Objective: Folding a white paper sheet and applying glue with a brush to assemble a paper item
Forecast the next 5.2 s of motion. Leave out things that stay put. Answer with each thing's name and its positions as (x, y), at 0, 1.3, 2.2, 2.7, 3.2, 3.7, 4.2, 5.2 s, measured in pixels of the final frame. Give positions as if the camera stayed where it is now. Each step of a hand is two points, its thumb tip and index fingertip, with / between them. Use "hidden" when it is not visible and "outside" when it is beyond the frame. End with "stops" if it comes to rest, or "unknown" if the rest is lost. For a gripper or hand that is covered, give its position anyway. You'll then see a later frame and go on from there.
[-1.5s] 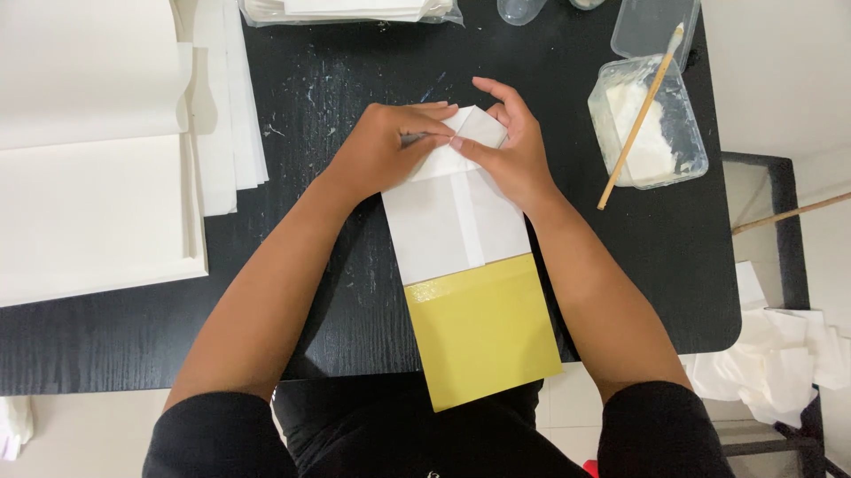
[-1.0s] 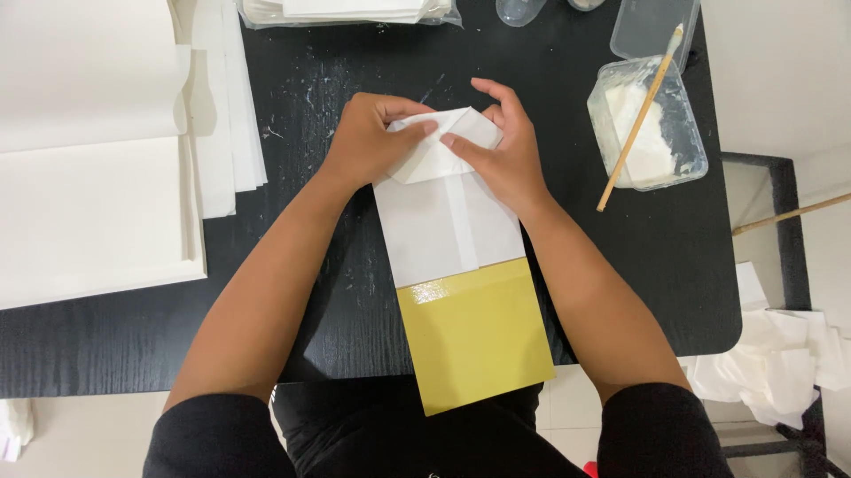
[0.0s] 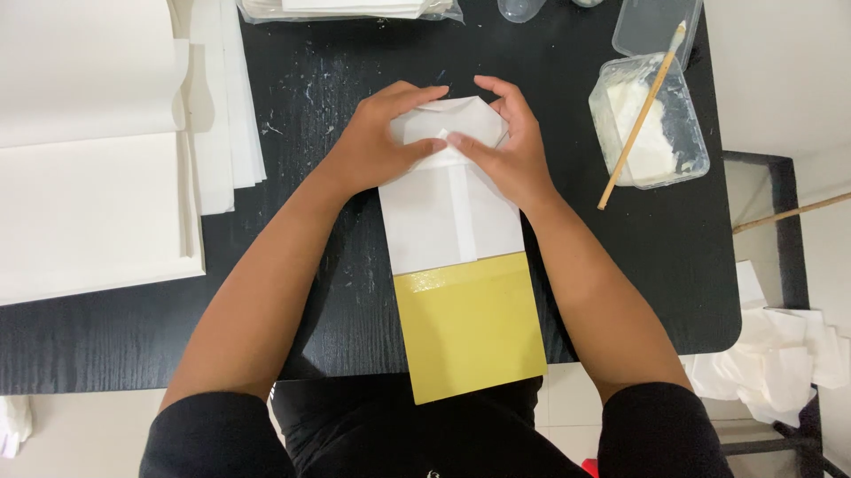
white paper sleeve on yellow card: (457, 247) (452, 237) (439, 258) (448, 252) (442, 247) (446, 233) (449, 218) (439, 221)
left hand: (440, 143)/(449, 90) (449, 115)/(454, 105) (434, 112)/(437, 122) (429, 106)/(426, 113) (433, 101)/(428, 105) (424, 98)/(416, 84) (437, 140)/(435, 121) (427, 138)/(426, 131)
right hand: (450, 136)/(476, 82) (457, 123)/(485, 69) (420, 144)/(447, 84) (433, 135)/(466, 73) (427, 127)/(455, 72) (456, 111)/(484, 61) (490, 107)/(499, 75) (678, 114)/(655, 92)

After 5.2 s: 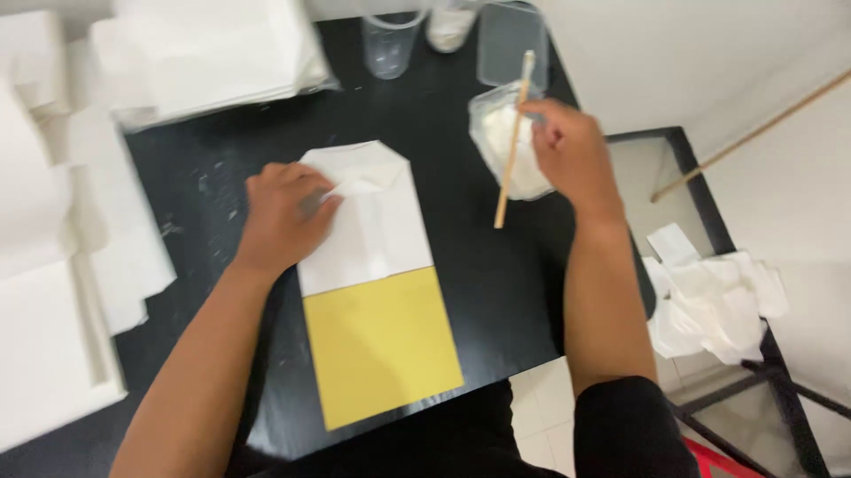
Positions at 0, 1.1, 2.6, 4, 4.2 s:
white paper sleeve on yellow card: (368, 272) (351, 282) (350, 283) (358, 265) (360, 266)
wooden glue brush: (513, 141) (602, 107) (617, 110) (492, 96) (455, 121)
right hand: (543, 128)/(518, 114) (595, 107)/(570, 128) (611, 92)/(596, 100) (436, 92)/(455, 87) (404, 116)/(422, 106)

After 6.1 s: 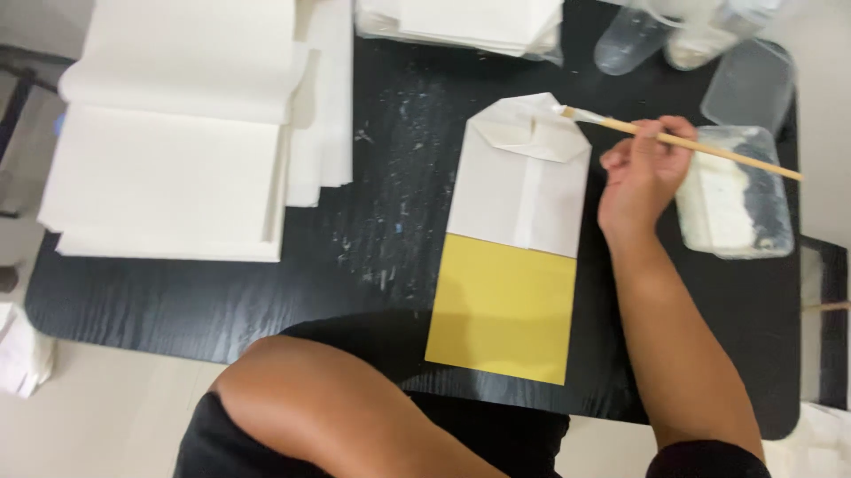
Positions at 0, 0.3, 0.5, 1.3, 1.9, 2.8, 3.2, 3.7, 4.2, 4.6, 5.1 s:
wooden glue brush: (678, 141) (669, 141) (672, 137) (681, 138) (683, 140) (678, 144) (659, 151) (650, 150) (657, 151) (657, 152) (676, 146)
right hand: (654, 122)/(662, 124) (648, 123)/(655, 128) (650, 121)/(654, 127) (662, 119)/(669, 120) (647, 119)/(668, 111) (582, 132)/(612, 112) (559, 144)/(581, 121) (550, 145)/(569, 123) (556, 146)/(574, 125) (553, 147)/(570, 124) (566, 145)/(582, 124)

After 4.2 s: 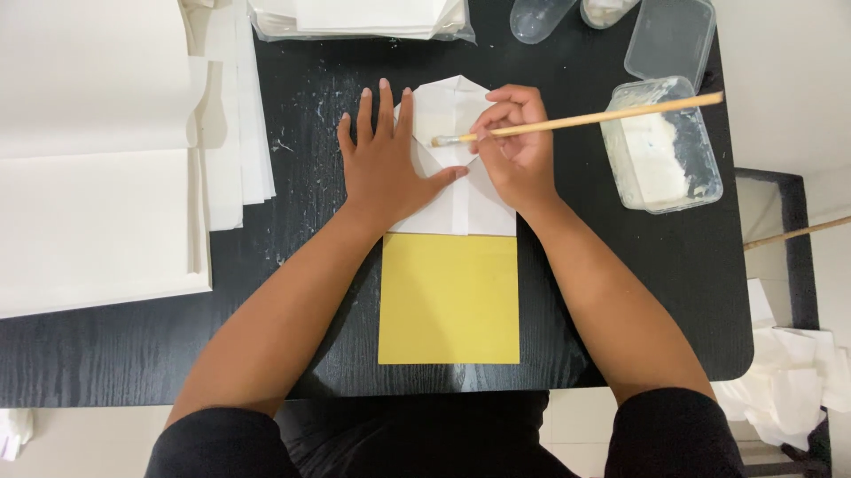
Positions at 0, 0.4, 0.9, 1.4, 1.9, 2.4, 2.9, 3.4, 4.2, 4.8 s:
wooden glue brush: (577, 119) (576, 121) (593, 113) (588, 108) (592, 106) (591, 119) (576, 132) (553, 185) (566, 183) (574, 138)
left hand: (465, 170)/(407, 91) (465, 169)/(407, 92) (465, 171)/(407, 92) (464, 172)/(402, 94) (467, 176)/(403, 96) (463, 181)/(423, 100) (463, 183)/(421, 104) (462, 178)/(411, 99) (463, 184)/(410, 99) (460, 177)/(418, 112)
right hand: (478, 128)/(492, 103) (475, 129)/(487, 104) (486, 126)/(498, 101) (485, 119)/(499, 100) (490, 125)/(498, 104) (492, 134)/(503, 114) (477, 132)/(488, 113) (462, 167)/(465, 149) (476, 159)/(478, 144) (480, 137)/(489, 118)

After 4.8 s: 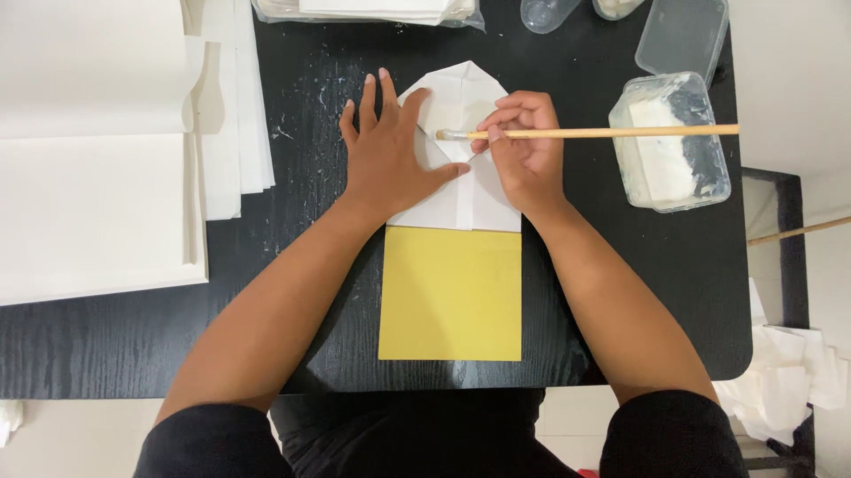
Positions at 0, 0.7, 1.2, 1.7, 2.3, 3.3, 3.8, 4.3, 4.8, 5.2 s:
wooden glue brush: (588, 131) (612, 115) (645, 84) (621, 75) (617, 77) (632, 95) (637, 96) (637, 88) (625, 83) (626, 83)
left hand: (466, 169)/(424, 100) (468, 177)/(423, 89) (465, 183)/(431, 105) (445, 159)/(460, 146) stops
right hand: (490, 128)/(500, 109) (507, 128)/(513, 112) (549, 92)/(554, 84) (525, 104)/(532, 91) (537, 97)/(540, 89) (539, 110)/(555, 87) (540, 114)/(553, 93) (541, 111)/(553, 93) (541, 96)/(553, 91) (547, 91)/(555, 81)

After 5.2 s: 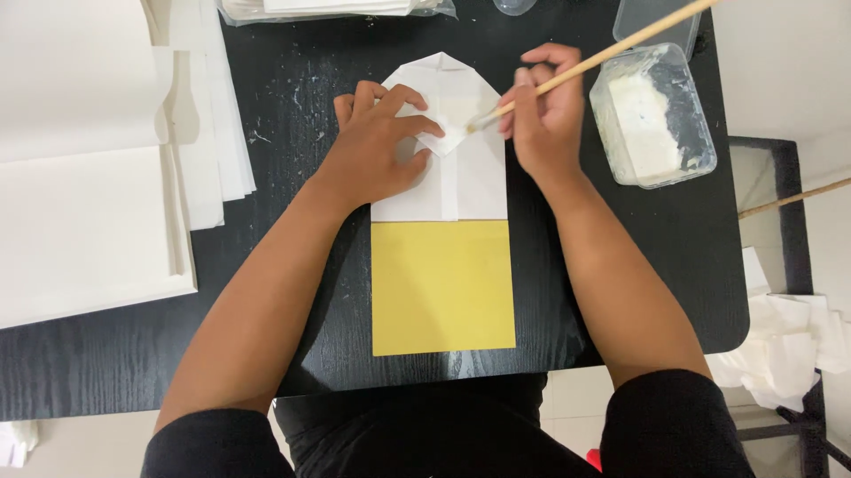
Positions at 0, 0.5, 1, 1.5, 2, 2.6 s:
wooden glue brush: (598, 58) (594, 61) (558, 64) (567, 72) (581, 58) (608, 60)
left hand: (425, 151)/(439, 142) (425, 154)/(437, 136) (424, 159)/(430, 108) (427, 153)/(437, 139) stops
right hand: (520, 73)/(527, 63) (518, 73)/(526, 61) (487, 79)/(494, 63) (501, 88)/(504, 71) (509, 74)/(514, 56) (525, 72)/(532, 58)

